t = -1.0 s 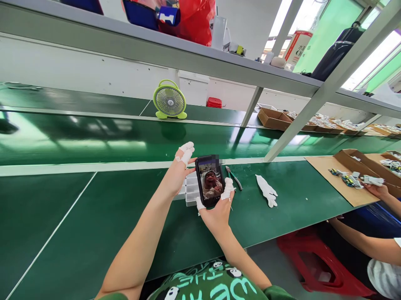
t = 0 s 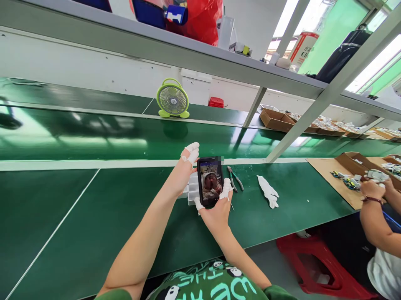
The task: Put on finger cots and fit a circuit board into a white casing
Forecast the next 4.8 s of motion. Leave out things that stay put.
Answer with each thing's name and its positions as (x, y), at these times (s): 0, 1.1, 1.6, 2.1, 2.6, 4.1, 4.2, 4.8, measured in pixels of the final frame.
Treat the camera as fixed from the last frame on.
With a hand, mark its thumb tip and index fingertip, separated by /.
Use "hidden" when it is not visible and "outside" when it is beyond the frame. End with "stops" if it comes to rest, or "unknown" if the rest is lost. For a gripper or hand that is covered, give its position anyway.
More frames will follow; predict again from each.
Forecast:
left hand: (197, 149)/(199, 143) (201, 152)/(202, 145) (201, 153)/(201, 145) (202, 154)/(200, 145) stops

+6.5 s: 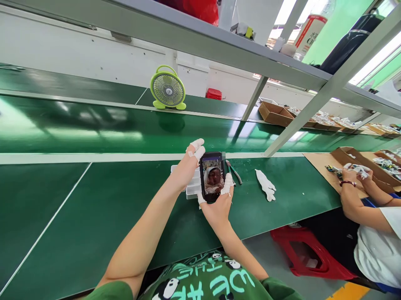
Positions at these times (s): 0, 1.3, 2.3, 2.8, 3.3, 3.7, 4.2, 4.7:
black smartphone: (212, 177) (205, 179) stops
left hand: (203, 147)/(205, 140) (196, 141)/(211, 137) stops
right hand: (201, 191)/(230, 174) (193, 198)/(224, 180) (191, 199)/(222, 179) (190, 200)/(223, 180) (191, 200)/(223, 180) (190, 206)/(227, 185) stops

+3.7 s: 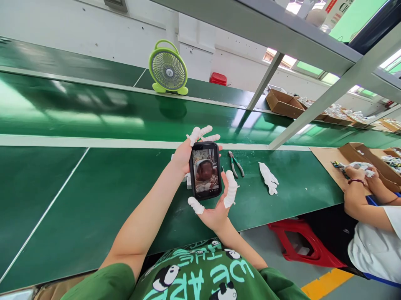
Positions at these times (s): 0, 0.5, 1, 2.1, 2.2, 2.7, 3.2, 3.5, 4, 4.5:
black smartphone: (206, 170) (206, 171) (206, 171) (208, 168) (206, 167) (207, 166) (208, 163) (208, 164) outside (292, 12)
left hand: (197, 128)/(212, 128) (200, 128)/(214, 129) (201, 128)/(215, 128) (196, 125)/(206, 126) (196, 124)/(205, 125) (197, 126)/(206, 126) (205, 130)/(207, 125) (196, 129)/(201, 125) (157, 114)/(180, 104) (159, 113)/(180, 106)
right hand: (191, 198)/(230, 179) (192, 197)/(228, 177) (192, 196)/(230, 180) (192, 193)/(232, 168) (190, 202)/(225, 178) (193, 189)/(230, 154) (198, 182)/(218, 144) (201, 188)/(220, 152) (316, 4)/outside outside

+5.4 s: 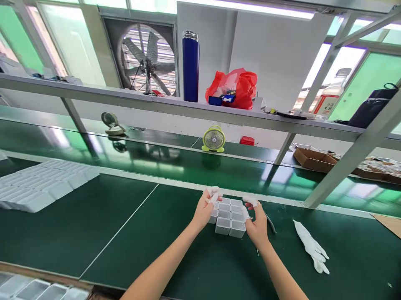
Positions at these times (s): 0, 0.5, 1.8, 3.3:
left hand: (222, 196)/(220, 190) (227, 222)/(227, 214) (226, 232)/(228, 235) (213, 203)/(230, 211)
right hand: (242, 209)/(241, 198) (241, 207)/(219, 222) (235, 237)/(218, 223) (232, 229)/(233, 231)

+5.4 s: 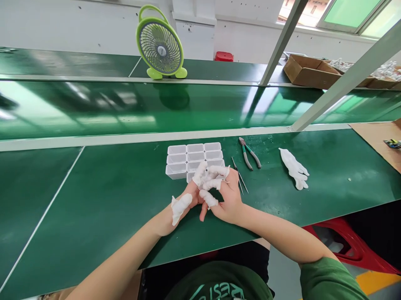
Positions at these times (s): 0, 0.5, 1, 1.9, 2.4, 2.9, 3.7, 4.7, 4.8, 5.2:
left hand: (189, 194)/(209, 165) (166, 170)/(206, 163) (161, 179)/(208, 183) (149, 180)/(197, 209) (161, 179)/(207, 194) (155, 180)/(204, 197) (150, 164)/(186, 170) (197, 187)/(199, 181) (199, 190)/(200, 183) (206, 198)/(201, 185)
right hand: (206, 190)/(205, 189) (219, 174)/(209, 171) (198, 202)/(192, 200) (200, 200)/(199, 205) (198, 203)/(193, 201) (198, 199)/(199, 203) (202, 191)/(198, 189) (216, 185)/(194, 184) (216, 184)/(194, 181) (216, 186)/(191, 176)

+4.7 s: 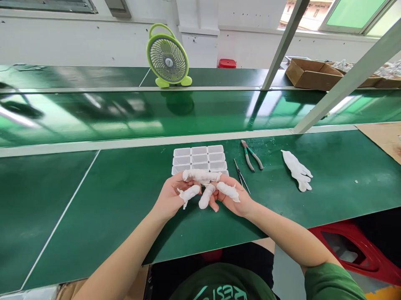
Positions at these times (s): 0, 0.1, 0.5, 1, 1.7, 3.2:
left hand: (199, 186)/(202, 181) (202, 189)/(203, 183) (208, 197)/(204, 185) (207, 194)/(204, 185) (197, 189)/(199, 177) (214, 205)/(208, 196)
right hand: (217, 184)/(197, 183) (217, 183)/(197, 181) (217, 185)/(194, 177) (218, 187)/(189, 181) (212, 185)/(200, 162) (203, 205)/(193, 176)

